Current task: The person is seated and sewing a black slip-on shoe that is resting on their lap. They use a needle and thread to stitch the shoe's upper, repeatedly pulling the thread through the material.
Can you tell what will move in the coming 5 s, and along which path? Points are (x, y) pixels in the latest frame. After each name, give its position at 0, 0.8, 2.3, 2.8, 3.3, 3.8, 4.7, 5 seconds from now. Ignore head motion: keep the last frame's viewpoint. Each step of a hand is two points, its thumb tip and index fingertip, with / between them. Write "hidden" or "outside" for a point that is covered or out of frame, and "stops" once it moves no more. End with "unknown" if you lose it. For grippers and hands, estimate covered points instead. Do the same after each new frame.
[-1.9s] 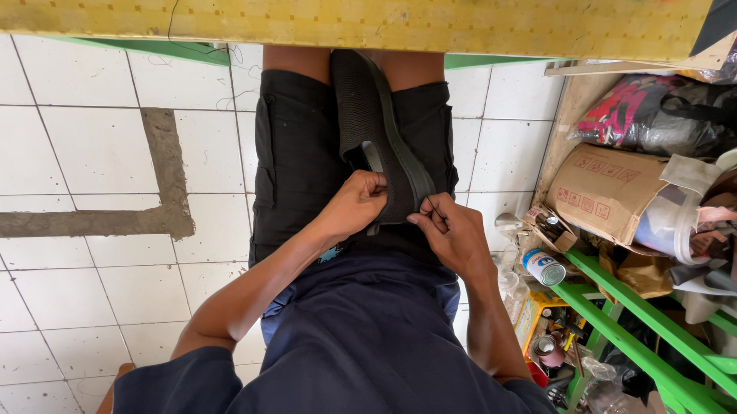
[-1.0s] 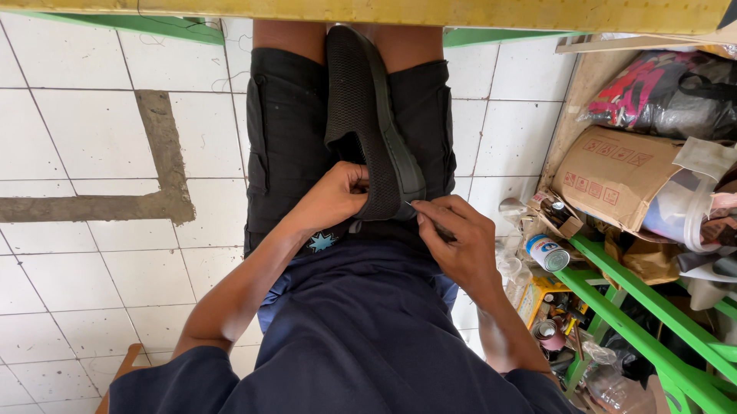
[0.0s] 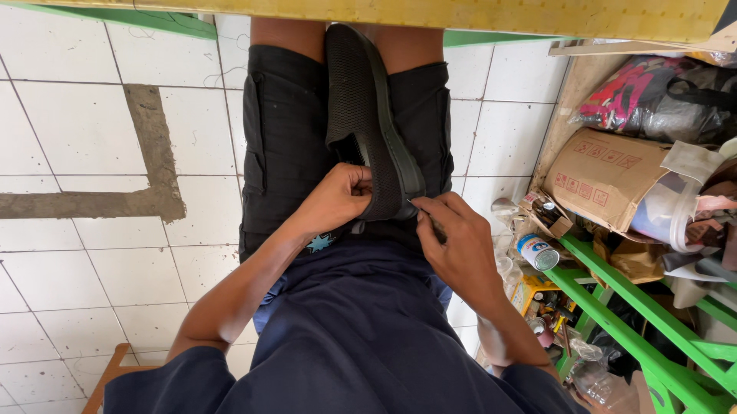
black slip-on shoe: (370, 122) (386, 141) (385, 134) (383, 134) (382, 132) (391, 136) (388, 136) (385, 135)
sewing awl with dark handle: (432, 221) (471, 205) (455, 189) (451, 192) (448, 192) (482, 204) (511, 209) (475, 192)
thin dark sewing thread: hidden (396, 193) (406, 190) (379, 174) (398, 176) (400, 178) (467, 190) (445, 180)
left hand: (398, 196)/(399, 195) (416, 207)/(414, 216) (378, 204)/(390, 187) (411, 190)/(412, 189) (415, 195)/(423, 198) (428, 193)/(436, 198) (417, 191)/(393, 207) (409, 191)/(401, 200)
right hand: (423, 211)/(413, 202) (455, 206)/(460, 204) (463, 191)/(459, 197) (459, 194)/(456, 200) (452, 195)/(452, 200) (466, 190)/(474, 195) (480, 201)/(480, 199) (457, 179)/(447, 176)

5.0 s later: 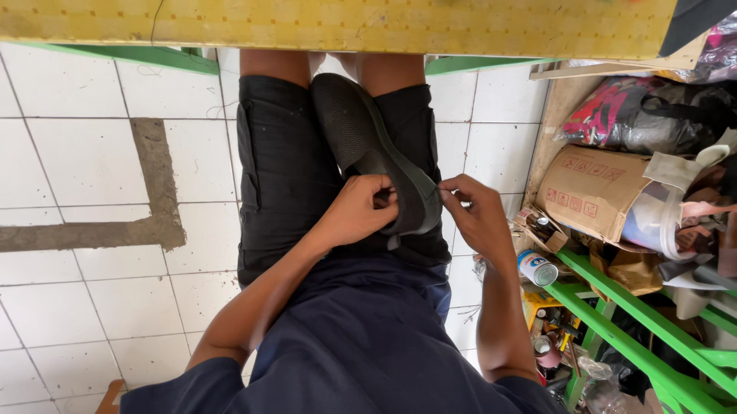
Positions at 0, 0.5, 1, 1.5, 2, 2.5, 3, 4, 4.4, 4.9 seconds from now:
sewing awl with dark handle: (463, 202) hidden hidden hidden hidden (438, 224) hidden hidden (444, 239) (445, 238)
thin dark sewing thread: (433, 191) hidden hidden hidden hidden (440, 217) (439, 218) hidden hidden hidden
left hand: (400, 202)/(393, 211) (396, 204)/(387, 212) (385, 198)/(371, 217) (391, 205)/(378, 212) (392, 207)/(386, 223) (388, 206)/(389, 222) (323, 168)/(318, 204) (406, 210)/(410, 218) stops
right hand: (445, 190)/(436, 188) (494, 304)/(501, 293) (411, 230)/(444, 211) (405, 226)/(429, 241) (408, 228)/(430, 230) (413, 226)/(432, 218) (404, 229)/(425, 222) (518, 201)/(515, 178) (430, 228)/(426, 219) (435, 223)/(426, 217)

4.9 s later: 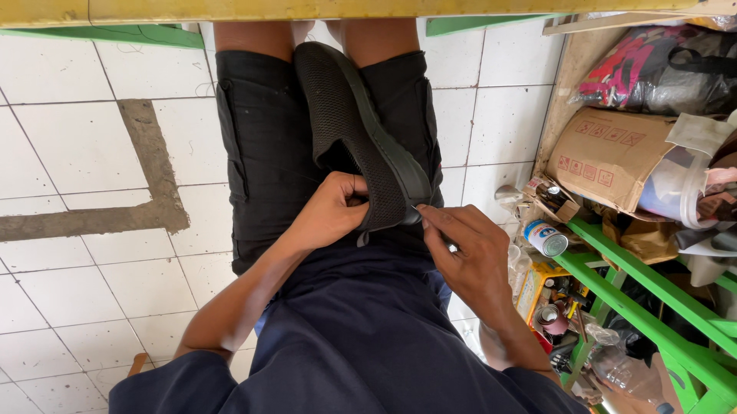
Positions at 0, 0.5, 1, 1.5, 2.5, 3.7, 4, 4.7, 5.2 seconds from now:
sewing awl with dark handle: (439, 230) (432, 219) (423, 210) (433, 193) (453, 205) hidden hidden (467, 221) (465, 220)
thin dark sewing thread: hidden hidden (362, 183) (340, 180) (372, 182) (387, 178) (474, 198) (448, 201) (450, 198)
left hand: (398, 202)/(403, 201) (396, 204)/(396, 211) (393, 197)/(389, 211) (378, 200)/(382, 210) (397, 193)/(399, 207) (414, 191)/(416, 202) (407, 185)/(394, 205) (405, 175)/(415, 190) (391, 167)/(401, 169)
right hand: (428, 214)/(418, 208) (426, 212)/(419, 209) (413, 200)/(418, 204) (445, 205)/(443, 202) (434, 190)/(441, 196) (468, 186)/(463, 181) (545, 180)/(531, 181) (433, 201)/(447, 192) (440, 196)/(442, 199)

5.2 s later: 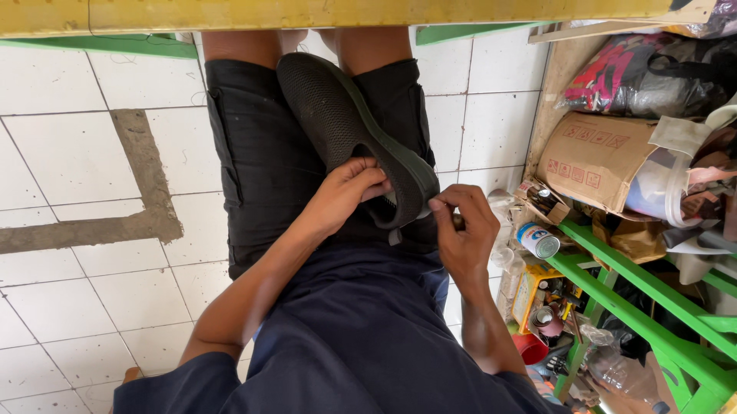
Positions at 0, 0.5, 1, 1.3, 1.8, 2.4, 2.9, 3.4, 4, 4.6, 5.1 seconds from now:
sewing awl with dark handle: (457, 220) (492, 210) (481, 191) (453, 172) hidden hidden (443, 227) hidden hidden (436, 200) hidden
thin dark sewing thread: (443, 198) (445, 196) (445, 192) (446, 189) (446, 185) (476, 266) (471, 226) (463, 163) (449, 168) (434, 173) hidden
left hand: (384, 170)/(394, 172) (376, 160)/(378, 179) (364, 146)/(362, 170) (356, 145)/(358, 170) (346, 137)/(348, 161) (348, 131)/(349, 160) (351, 135)/(352, 173) (379, 162)/(354, 192) (212, 159)/(242, 180) (374, 167)/(363, 189) (394, 175)/(395, 191)
right hand: (433, 197)/(435, 201) (473, 182)/(467, 195) (448, 171)/(444, 156) (430, 153)/(427, 153) (493, 226)/(490, 249) (555, 367)/(553, 376) (413, 217)/(416, 240) (578, 194)/(597, 162) (406, 191)/(452, 216) (401, 199)/(426, 176) (406, 200)/(432, 209)

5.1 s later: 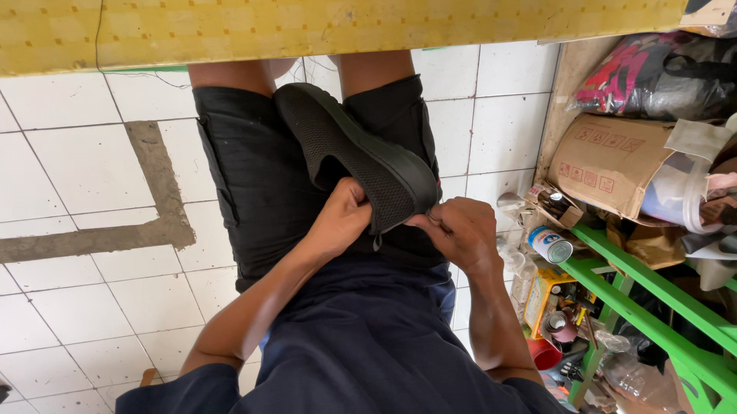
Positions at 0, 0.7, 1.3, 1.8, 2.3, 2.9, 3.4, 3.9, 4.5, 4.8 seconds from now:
sewing awl with dark handle: hidden hidden (445, 224) (444, 223) (429, 206) (445, 186) (442, 189) (439, 196) (510, 208) (472, 230)
thin dark sewing thread: hidden hidden hidden hidden hidden hidden hidden hidden (470, 181) (453, 187)
left hand: (397, 195)/(398, 210) (409, 203)/(405, 212) (407, 201)/(403, 209) (404, 201)/(399, 211) (401, 198)/(390, 219) (375, 209)/(376, 216) (407, 180)/(407, 200) (406, 197)/(403, 221) (413, 190)/(423, 197) (421, 179)/(406, 205)
right hand: (410, 218)/(436, 227) (528, 184)/(520, 158) (439, 217)/(427, 206) (442, 216)/(428, 206) (424, 202)/(427, 202) (469, 189)/(455, 186) (457, 186)/(457, 198) (445, 197)/(445, 206) (497, 179)/(497, 172) (490, 197)/(478, 205)

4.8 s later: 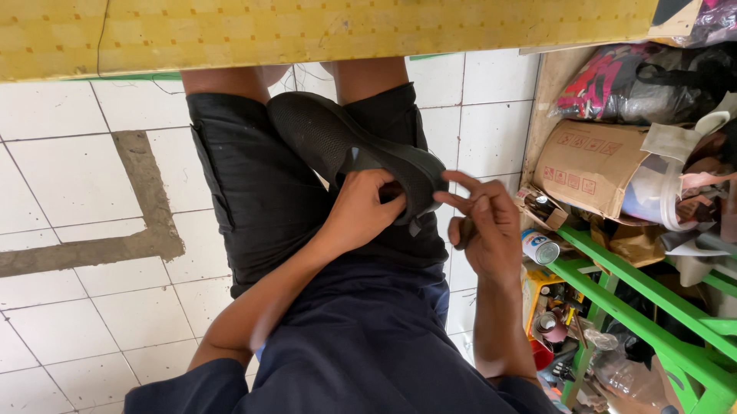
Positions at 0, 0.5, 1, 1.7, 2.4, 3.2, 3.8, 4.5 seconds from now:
sewing awl with dark handle: (465, 229) (522, 223) (455, 197) hidden hidden hidden (455, 223) (486, 210)
thin dark sewing thread: (446, 187) (464, 193) (462, 236) (461, 267) (471, 192) (434, 187) (396, 182) (463, 180)
left hand: (415, 181)/(401, 206) (407, 182)/(389, 202) (404, 182)/(401, 187) (396, 180)/(378, 179) (395, 181)/(379, 187) (401, 186)/(387, 200) (408, 187)/(390, 200) (396, 176)/(376, 205)
right hand: (481, 196)/(470, 205) (494, 227)/(507, 167) (446, 180)/(438, 190) (499, 340)/(505, 339) (512, 211)/(498, 222) (485, 284)/(458, 300) (432, 205)/(437, 195) (522, 175)/(494, 143)

